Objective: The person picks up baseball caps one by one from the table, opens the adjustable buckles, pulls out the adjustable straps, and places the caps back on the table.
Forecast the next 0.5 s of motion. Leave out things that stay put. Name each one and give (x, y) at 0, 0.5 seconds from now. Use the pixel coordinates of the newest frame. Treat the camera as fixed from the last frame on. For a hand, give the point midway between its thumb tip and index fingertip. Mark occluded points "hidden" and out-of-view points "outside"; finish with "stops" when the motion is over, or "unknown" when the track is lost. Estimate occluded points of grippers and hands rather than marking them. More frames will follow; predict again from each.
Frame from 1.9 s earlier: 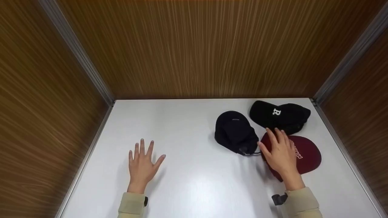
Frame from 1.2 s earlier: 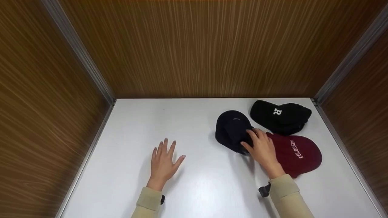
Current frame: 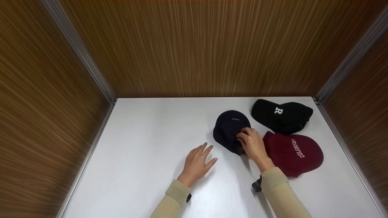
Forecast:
navy baseball cap: (232, 132) (225, 137)

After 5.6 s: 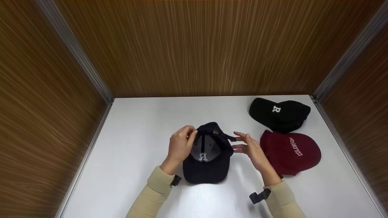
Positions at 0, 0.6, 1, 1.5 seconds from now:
navy baseball cap: (207, 154) (205, 162) stops
left hand: (200, 130) (200, 136) (203, 142) (205, 145)
right hand: (243, 132) (231, 143) (226, 137) (224, 133)

